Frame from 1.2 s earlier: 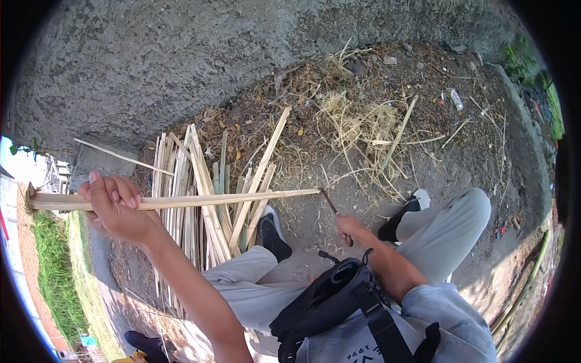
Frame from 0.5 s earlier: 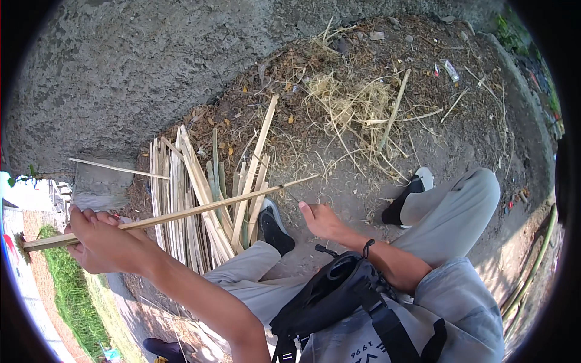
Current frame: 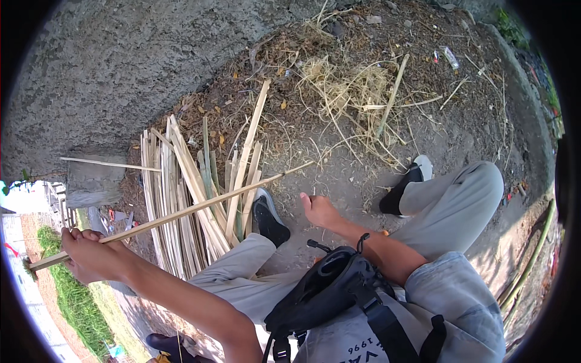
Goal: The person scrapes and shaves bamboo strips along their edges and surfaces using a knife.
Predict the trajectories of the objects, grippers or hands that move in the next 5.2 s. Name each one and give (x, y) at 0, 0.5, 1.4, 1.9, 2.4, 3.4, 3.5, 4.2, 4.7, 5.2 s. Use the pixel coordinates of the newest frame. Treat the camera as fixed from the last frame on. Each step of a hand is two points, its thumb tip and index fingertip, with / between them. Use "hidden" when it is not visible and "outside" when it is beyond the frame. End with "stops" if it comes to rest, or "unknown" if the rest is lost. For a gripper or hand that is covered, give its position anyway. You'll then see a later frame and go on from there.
long flat bamboo strip: (176, 215) (174, 225) (170, 233) (177, 228) (177, 221) (170, 217) (164, 222) (180, 236) (180, 246) (180, 241)
long knife with wooden handle: (298, 189) (323, 184) (235, 197) (266, 186) (292, 184) (317, 185) (315, 189) (273, 194) (270, 186) (269, 190)
left hand: (64, 229)/(70, 237) (72, 240)/(80, 247) (76, 270)/(72, 272) (82, 263)/(77, 268) (77, 247)/(75, 255) (70, 223)/(77, 235) (70, 223)/(78, 237) (84, 268)/(85, 274) (86, 281)/(85, 288) (85, 285)/(82, 291)
right hand: (302, 194)/(309, 208) (324, 189)/(330, 205) (272, 206)/(283, 214) (288, 196)/(296, 209) (300, 195)/(306, 207) (310, 190)/(316, 205) (312, 189)/(317, 205) (277, 196)/(287, 210) (284, 197)/(294, 210) (283, 191)/(290, 205)

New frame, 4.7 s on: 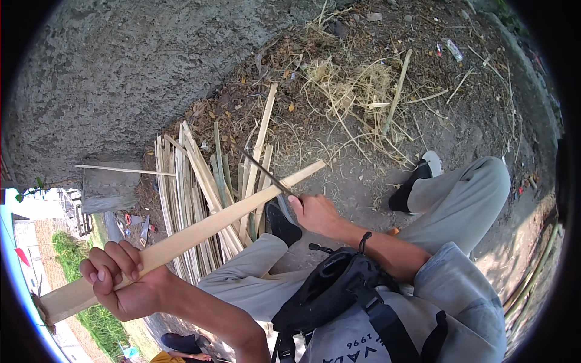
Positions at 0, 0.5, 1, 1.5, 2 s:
long flat bamboo strip: (189, 238) (189, 233) (184, 244) (181, 223) (183, 219)
long knife with wooden handle: (279, 184) (279, 189) (286, 187) (301, 175) (266, 182)
left hand: (101, 268)/(100, 275) (99, 272)/(96, 278) (109, 278)/(102, 279) (101, 241)/(99, 248) (96, 237)/(95, 245)
right hand: (292, 194)/(304, 208) (292, 189)/(299, 203) (298, 187)/(306, 202) (309, 178)/(309, 192) (287, 186)/(288, 199)

